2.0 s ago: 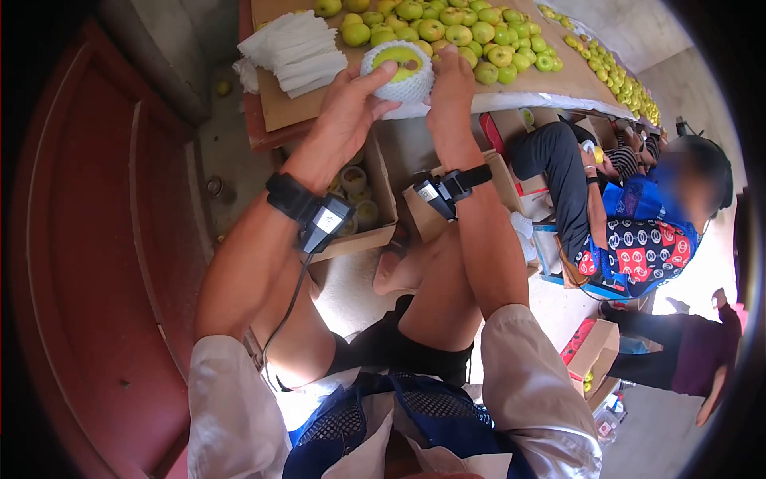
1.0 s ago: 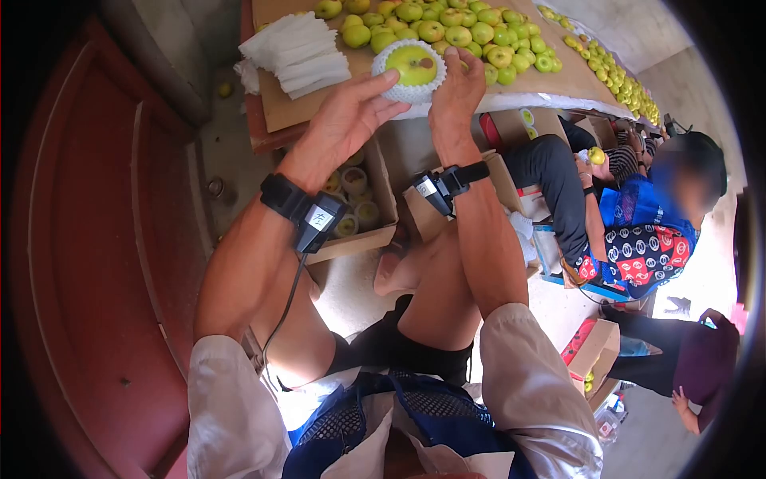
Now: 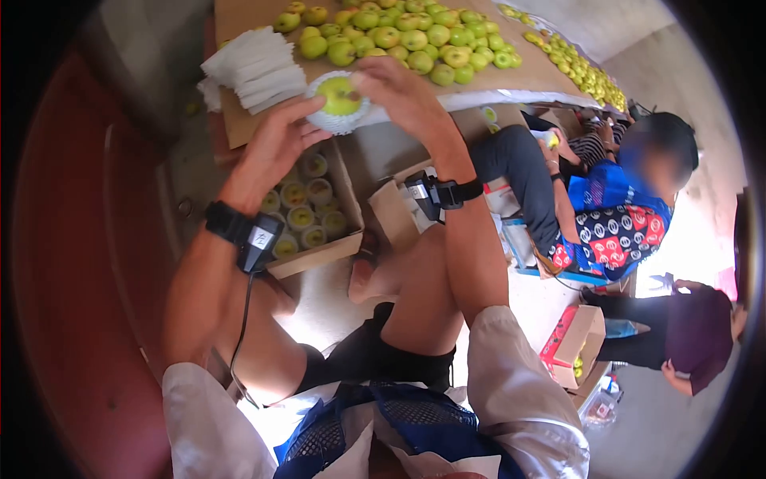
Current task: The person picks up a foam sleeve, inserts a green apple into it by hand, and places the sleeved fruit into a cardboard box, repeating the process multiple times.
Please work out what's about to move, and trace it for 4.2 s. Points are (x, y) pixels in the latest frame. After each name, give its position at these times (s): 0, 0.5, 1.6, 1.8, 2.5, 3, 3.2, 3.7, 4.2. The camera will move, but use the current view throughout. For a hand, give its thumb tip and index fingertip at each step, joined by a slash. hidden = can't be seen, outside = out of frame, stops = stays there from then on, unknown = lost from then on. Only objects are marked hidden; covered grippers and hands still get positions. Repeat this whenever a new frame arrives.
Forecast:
green apple in white foam sleeve: (337, 101) (334, 137) (312, 165) (320, 164) stops
left hand: (318, 98)/(333, 97) (331, 130)/(343, 131) (204, 136)/(201, 130) (195, 147)/(195, 140) (192, 151)/(191, 145) (192, 152)/(189, 145) (191, 149)/(187, 142) (199, 141)/(195, 155) (209, 133)/(203, 154)
right hand: (354, 83)/(364, 66) (339, 170)/(337, 109) (306, 174)/(310, 163) (306, 158)/(310, 144) (309, 152)/(310, 139) (307, 151)/(307, 139) (306, 153)/(307, 142) (305, 206)/(300, 204) (294, 102)/(288, 89)

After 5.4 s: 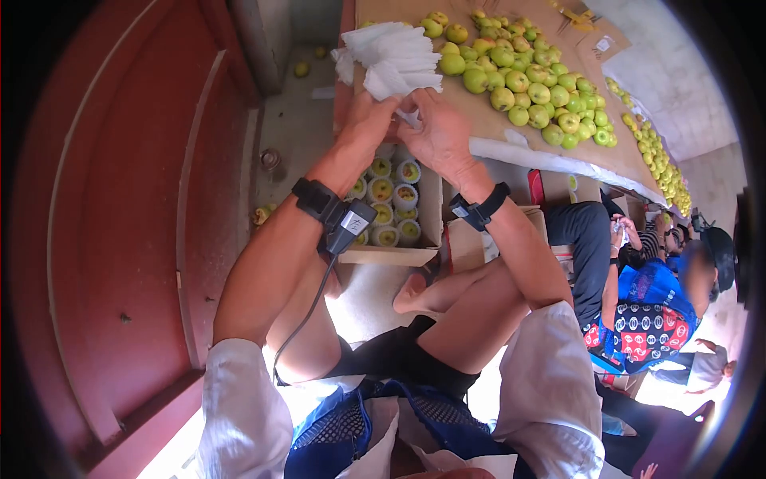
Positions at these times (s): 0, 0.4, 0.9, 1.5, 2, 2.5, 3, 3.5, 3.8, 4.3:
white foam net sleeve: (408, 115) (417, 113) (427, 114) (429, 117) (427, 118) (422, 115) (423, 108) (440, 120) (457, 119) (442, 115)
left hand: (403, 94)/(405, 86) (414, 108)/(415, 101) (421, 113)/(422, 110) (418, 111)/(418, 116) (412, 113)/(413, 120) (421, 121)/(422, 119) (405, 116)/(410, 103) (410, 112)/(434, 99) (439, 136)/(454, 99) (436, 119)/(440, 99)
right hand: (403, 121)/(412, 109) (430, 111)/(431, 110) (452, 114)/(445, 116) (460, 118)/(449, 119) (460, 120)/(449, 121) (454, 120)/(446, 118) (458, 107)/(439, 122) (460, 120)/(444, 119) (471, 116)/(463, 105) (456, 124)/(459, 106)

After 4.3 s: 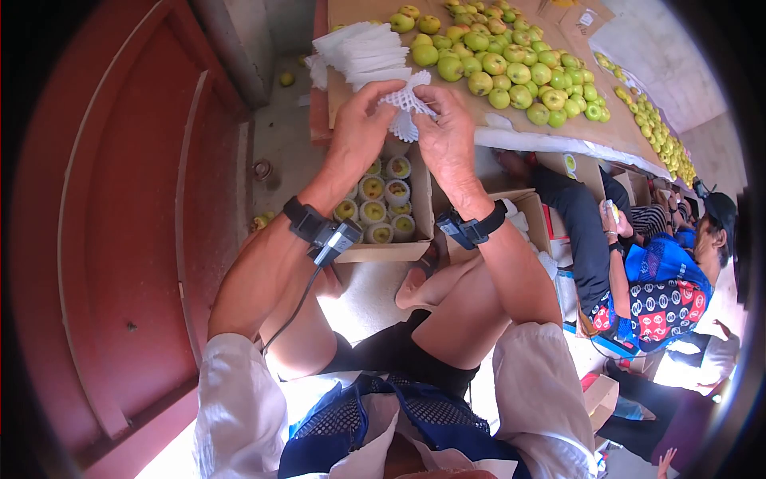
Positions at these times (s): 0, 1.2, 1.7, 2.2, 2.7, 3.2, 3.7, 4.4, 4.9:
left hand: (396, 108)/(399, 88) (381, 109)/(387, 103) (373, 95)/(389, 83) (387, 121)/(392, 93) (375, 90)/(392, 85) (381, 83)/(399, 87) (398, 102)/(390, 91) (373, 91)/(379, 68) (381, 92)/(387, 70)
right hand: (417, 110)/(418, 92) (438, 90)/(426, 92) (437, 91)/(425, 91) (448, 91)/(435, 85) (433, 95)/(411, 91) (429, 97)/(417, 99) (433, 90)/(424, 92) (429, 93)/(429, 89) (420, 129)/(446, 110)

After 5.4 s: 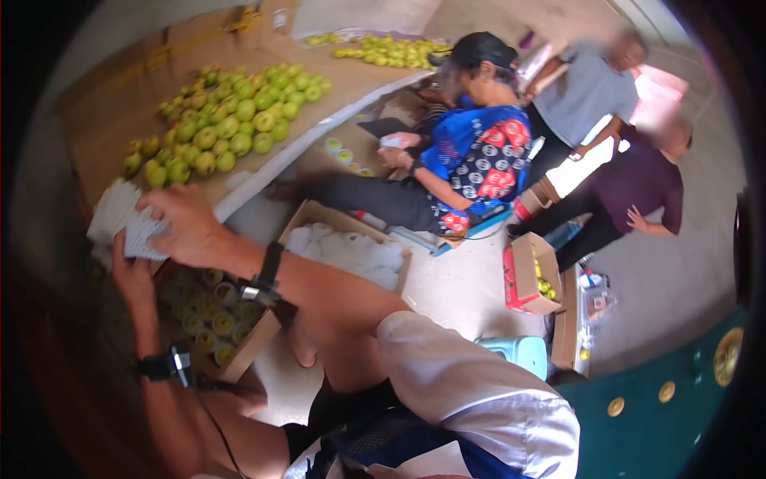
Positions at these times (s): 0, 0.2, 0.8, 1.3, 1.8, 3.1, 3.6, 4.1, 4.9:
white foam net sleeve: (146, 234) (140, 241) (151, 246) (167, 245) (156, 249) (120, 252) (120, 260) (134, 245) (150, 233)
green apple: (177, 172) (177, 172) hidden hidden hidden (179, 167) (195, 191) (204, 194) (218, 197)
left hand: (143, 248)/(133, 224) (137, 250)/(127, 230) (140, 246)/(142, 229) (131, 238)/(152, 226) (127, 242)/(139, 226) (100, 250)/(107, 235) (99, 258)/(108, 241) (110, 242)/(113, 224) (133, 227)/(135, 213)
right hand: (158, 243)/(148, 208) (147, 251)/(139, 211) (154, 222)/(142, 206) (163, 218)/(149, 210) (160, 218)/(144, 219) (181, 180)/(181, 158) (192, 206)/(192, 190) (201, 214)/(199, 180) (211, 217)/(217, 187)

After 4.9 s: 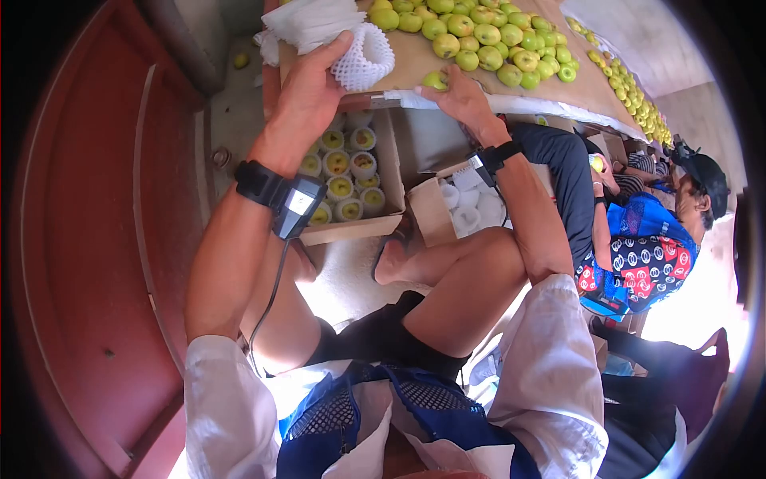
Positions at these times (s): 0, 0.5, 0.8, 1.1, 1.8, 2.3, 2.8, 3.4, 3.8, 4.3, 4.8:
white foam net sleeve: (361, 57) (379, 64) (397, 66) (394, 63) (400, 65) (402, 65) (408, 70) (462, 106) (463, 137) (479, 102) (474, 86)
green apple: (436, 83) (462, 76) (465, 75) (469, 76) (465, 76) (465, 80) (464, 83) (500, 100) (500, 100) (500, 100) (484, 90)
left hand: (348, 35)/(355, 26) (371, 40)/(371, 29) (383, 40)/(399, 41) (382, 38)/(397, 41) (391, 44)/(398, 41) (392, 41)/(404, 41) (396, 46)/(407, 44) (451, 89)/(466, 89) (458, 122)/(465, 123) (473, 79)/(478, 85) (471, 69)/(466, 73)
right hand: (420, 95)/(442, 74) (448, 84)/(464, 78) (449, 76)/(478, 77) (450, 79)/(482, 80) (453, 80)/(468, 78) (456, 88)/(468, 77) (476, 79)/(488, 75) (493, 92)/(462, 88) (497, 131)/(470, 122) (503, 95)/(490, 90) (494, 75)/(491, 79)

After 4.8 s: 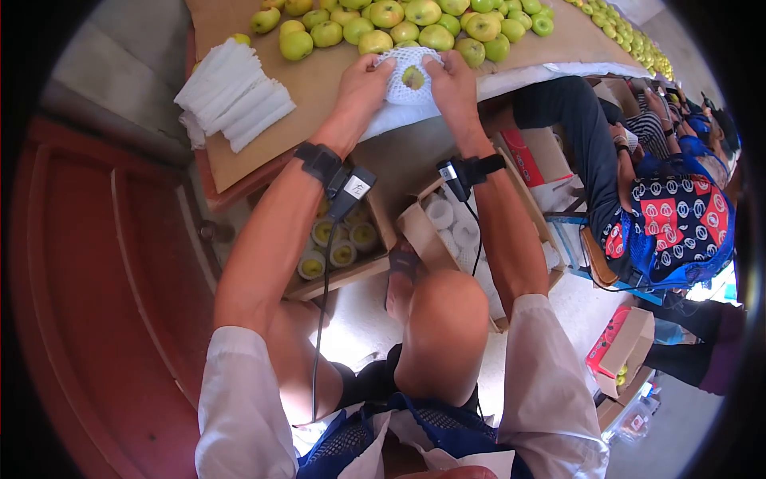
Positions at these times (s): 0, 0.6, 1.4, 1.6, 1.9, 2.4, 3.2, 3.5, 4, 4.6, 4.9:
white foam net sleeve: (409, 78) (409, 78) (265, 179) (226, 219) (207, 260) (235, 269) (243, 281) (296, 314) (335, 357) (425, 307) (375, 249)
green apple: (412, 79) (412, 76) (203, 246) (164, 310) (159, 359) (199, 335) (217, 323) (280, 343) (331, 376) (426, 373) (364, 278)
left hand: (394, 60)/(394, 67) (376, 52)/(385, 61) (188, 173)/(211, 149) (153, 217)/(176, 189) (138, 267)/(162, 236) (168, 274)/(200, 249) (162, 277)/(208, 242) (232, 282)/(268, 270) (292, 316)/(307, 306) (158, 406)/(167, 382) (159, 365)/(161, 348)
right hand: (426, 55)/(429, 61) (442, 49)/(437, 60) (292, 94)/(287, 113) (235, 129)/(238, 140) (196, 182)/(207, 170) (255, 219)/(237, 206) (247, 284)/(250, 247) (294, 363)/(277, 291) (341, 376)/(325, 335) (435, 330)/(412, 267) (397, 263)/(358, 229)

